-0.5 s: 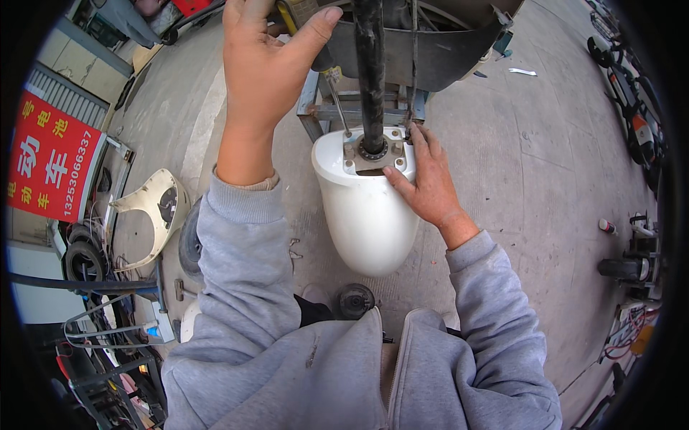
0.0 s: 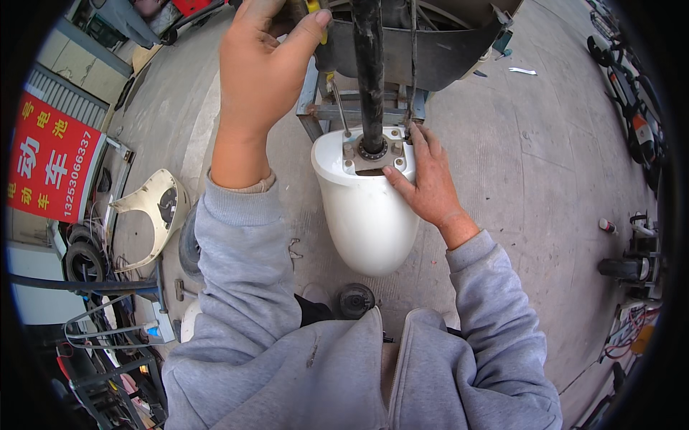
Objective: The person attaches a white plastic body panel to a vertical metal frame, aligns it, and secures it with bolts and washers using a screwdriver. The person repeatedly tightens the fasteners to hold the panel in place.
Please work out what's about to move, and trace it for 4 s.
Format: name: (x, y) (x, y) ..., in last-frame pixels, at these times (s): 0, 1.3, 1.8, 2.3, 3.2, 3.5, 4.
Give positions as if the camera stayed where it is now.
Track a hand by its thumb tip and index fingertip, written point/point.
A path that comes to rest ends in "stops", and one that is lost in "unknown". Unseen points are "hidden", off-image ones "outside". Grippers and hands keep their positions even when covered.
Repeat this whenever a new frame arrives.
left hand: (322, 19)/outside (328, 13)/outside (319, 11)/outside (312, 9)/outside (314, 8)/outside (308, 7)/outside (332, 7)/outside

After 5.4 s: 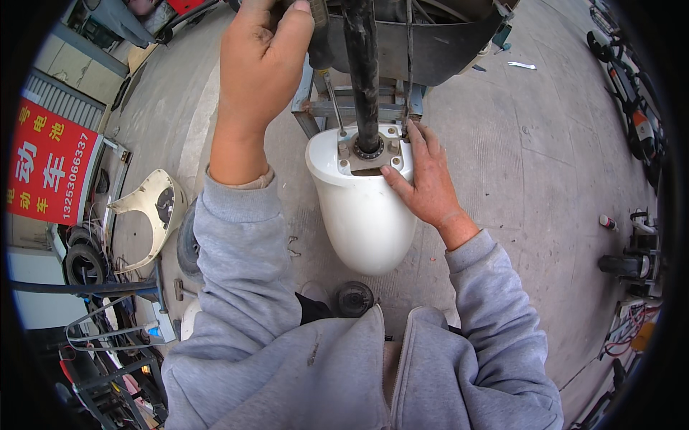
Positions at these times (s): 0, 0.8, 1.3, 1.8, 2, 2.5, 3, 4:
yellow and black screwdriver: (321, 60) (320, 61) (318, 76) (329, 83) (313, 55) (315, 62) (308, 63) (298, 58)
left hand: (316, 1)/outside (321, 8)/outside outside outside outside outside outside outside

